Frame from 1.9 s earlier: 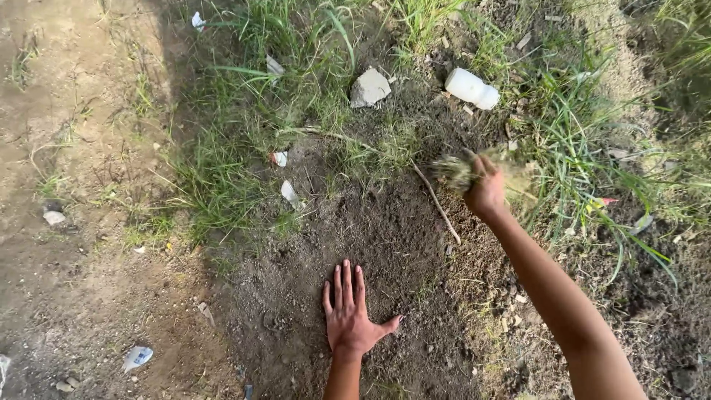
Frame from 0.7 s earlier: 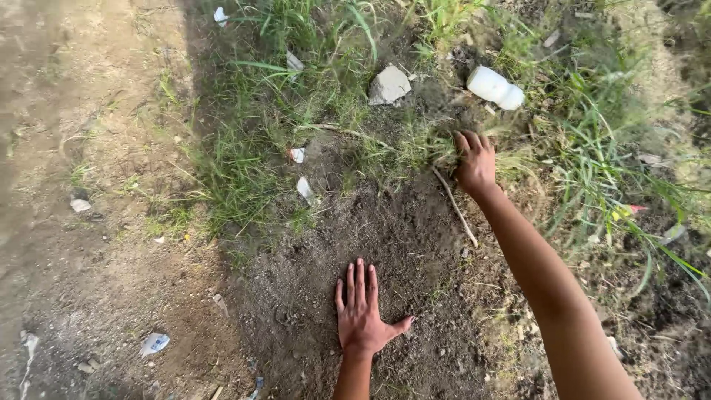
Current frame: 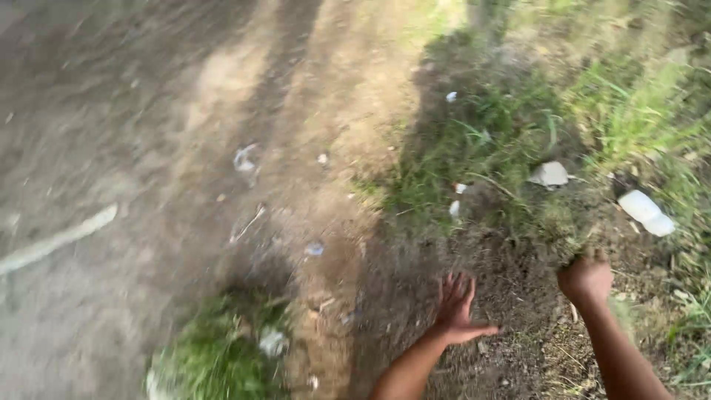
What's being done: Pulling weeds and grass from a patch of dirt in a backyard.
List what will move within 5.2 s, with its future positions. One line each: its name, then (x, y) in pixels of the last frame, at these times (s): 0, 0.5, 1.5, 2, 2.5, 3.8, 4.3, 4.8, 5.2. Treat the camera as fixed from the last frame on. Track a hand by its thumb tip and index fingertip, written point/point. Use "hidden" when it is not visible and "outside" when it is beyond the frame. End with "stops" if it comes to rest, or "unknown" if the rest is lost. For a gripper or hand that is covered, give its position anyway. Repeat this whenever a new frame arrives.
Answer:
clump of dry grass with roots: (580, 256) (389, 193) hidden hidden hidden hidden hidden hidden hidden
left hand: (502, 329)/(471, 273) (395, 182)/(399, 193) (371, 236)/(351, 230) outside outside outside unknown
right hand: (553, 257)/(588, 247) (394, 226)/(392, 211) (353, 281)/(355, 258) outside outside outside outside outside outside

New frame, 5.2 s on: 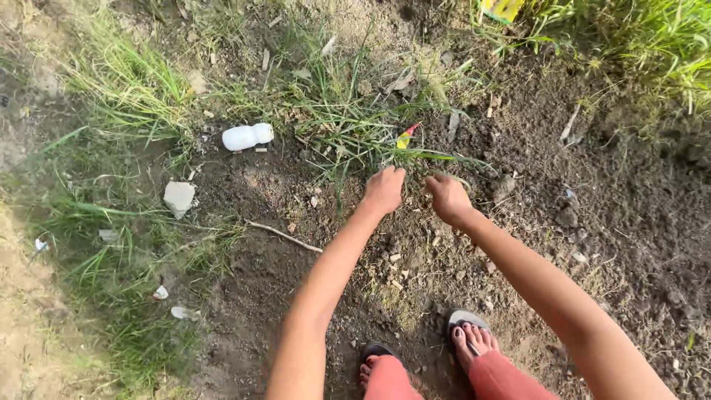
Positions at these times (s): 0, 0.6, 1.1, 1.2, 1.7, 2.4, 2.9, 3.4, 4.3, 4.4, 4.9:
bunch of long green grass: (364, 136) (364, 136) (364, 136) (364, 136) (364, 136) (364, 136) (371, 143) (357, 176) (335, 194) (332, 199) (315, 235)
left hand: (400, 187)/(399, 180) (426, 191)/(433, 181) (347, 242)/(353, 244) (349, 251)/(353, 252) (386, 233)/(390, 226) (305, 241)/(305, 232) (315, 230)/(317, 222) (325, 227)/(328, 221) (286, 204)/(305, 207) (286, 202)/(299, 209) (284, 201)/(294, 211)
right hand: (429, 192)/(424, 185) (433, 189)/(425, 185) (411, 263)/(410, 248) (416, 263)/(408, 252) (406, 242)/(404, 238) (385, 188)/(377, 172) (388, 143)/(392, 124) (386, 207)/(383, 200) (319, 227)/(318, 221) (326, 217)/(323, 212) (324, 156)/(304, 130)

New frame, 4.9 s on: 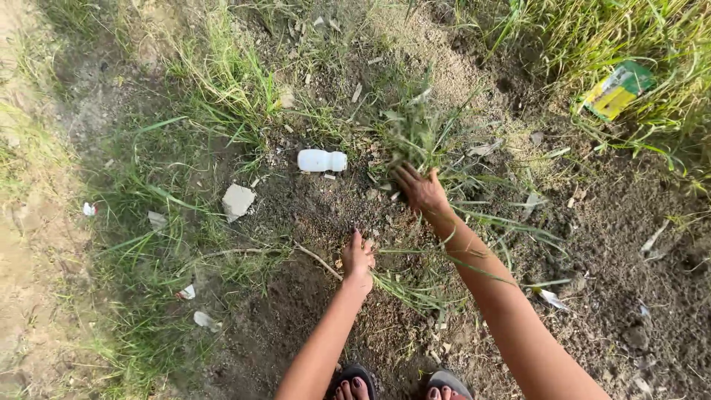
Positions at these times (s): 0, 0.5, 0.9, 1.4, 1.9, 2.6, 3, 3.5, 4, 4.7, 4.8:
bunch of long green grass: (402, 287) (399, 288) (390, 301) (400, 315) (389, 331) (409, 303) (431, 302) (413, 326) (413, 329) (445, 369) (446, 368)
left hand: (357, 233)/(364, 245) (355, 234)/(363, 246) (351, 246)/(358, 261) (369, 254)/(373, 270) (358, 258)/(365, 273) (391, 243)/(385, 252) (397, 240)/(400, 257) (384, 245)/(388, 262) (383, 249)/(386, 267) (419, 272)/(417, 278) (400, 273)/(401, 279)
right hand: (403, 196)/(391, 166) (406, 187)/(411, 188) (412, 186)/(415, 192) (396, 194)/(410, 168) (403, 203)/(408, 203) (479, 241)/(488, 233) (435, 263)/(431, 244) (516, 192)/(521, 169) (497, 194)/(497, 197) (417, 289)/(415, 279) (411, 305)/(407, 291)

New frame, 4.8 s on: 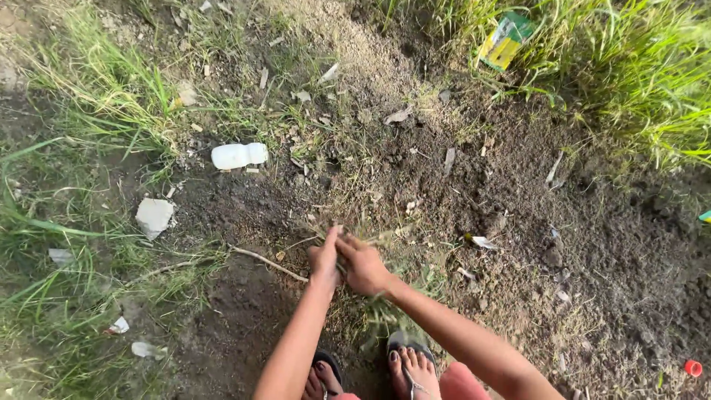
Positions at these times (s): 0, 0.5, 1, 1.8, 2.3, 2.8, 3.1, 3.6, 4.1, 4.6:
bunch of long green grass: (383, 298) (367, 290) (382, 296) stops
left hand: (332, 227)/(336, 233) (334, 228)/(332, 238) (351, 234)/(354, 253) stops
right hand: (347, 253)/(341, 242) (411, 211)/(408, 201) (425, 180)/(427, 180) (399, 201)/(399, 190) (385, 164)/(382, 163) (347, 168)/(345, 154) (371, 181)/(370, 176) (346, 185)/(340, 180) (352, 172)/(352, 167) (358, 161)/(359, 152)

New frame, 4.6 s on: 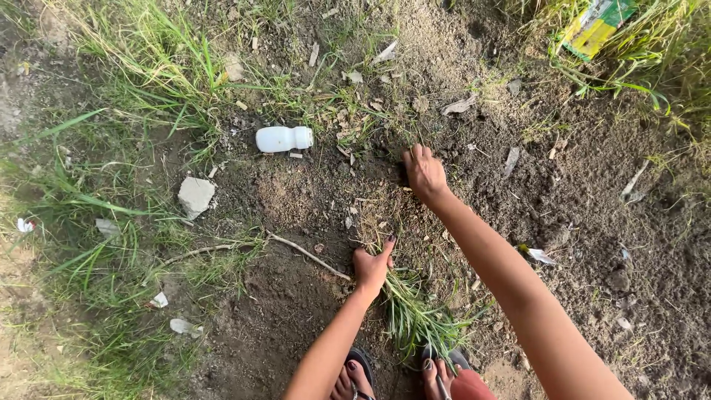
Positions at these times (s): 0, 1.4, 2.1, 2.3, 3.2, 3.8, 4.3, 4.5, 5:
left hand: (389, 242)/(388, 260) (391, 244)/(391, 263) (390, 243)/(390, 260) (388, 244)/(386, 265) (388, 243)/(388, 264) (389, 237)/(388, 258) (391, 236)/(389, 256) (392, 238)/(392, 256) (400, 224)/(390, 220)
right hand: (409, 164)/(412, 154) (418, 130)/(425, 121) (387, 137)/(389, 119) (390, 155)/(401, 138) (411, 148)/(411, 136) (395, 104)/(401, 86) (401, 130)/(408, 116) (434, 157)/(437, 152) (405, 219)/(401, 211)

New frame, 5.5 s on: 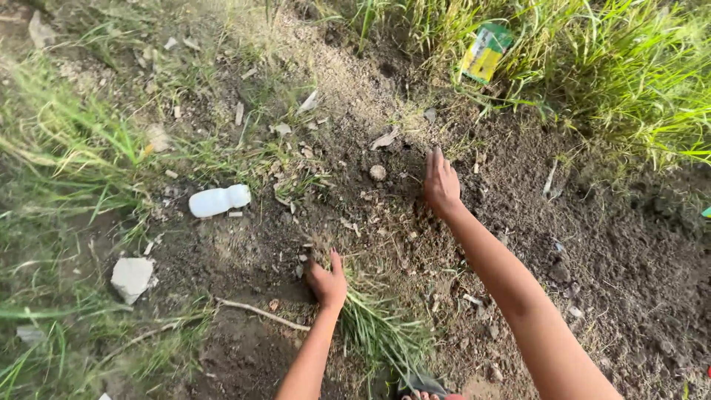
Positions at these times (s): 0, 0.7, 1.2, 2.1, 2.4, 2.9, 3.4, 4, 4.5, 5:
bunch of long green grass: (372, 322) (374, 322) (374, 319) (374, 314) (375, 314) (375, 316) (375, 314) (372, 314) (372, 316) (365, 305)
right hand: (437, 172)/(434, 151) (446, 175)/(448, 169) (453, 160)/(458, 153) (436, 132)/(438, 124) (420, 121)/(419, 120) (406, 114)/(416, 117) (407, 158)/(405, 157) (391, 155)/(397, 151) (399, 134)/(400, 133) (420, 94)/(423, 88)

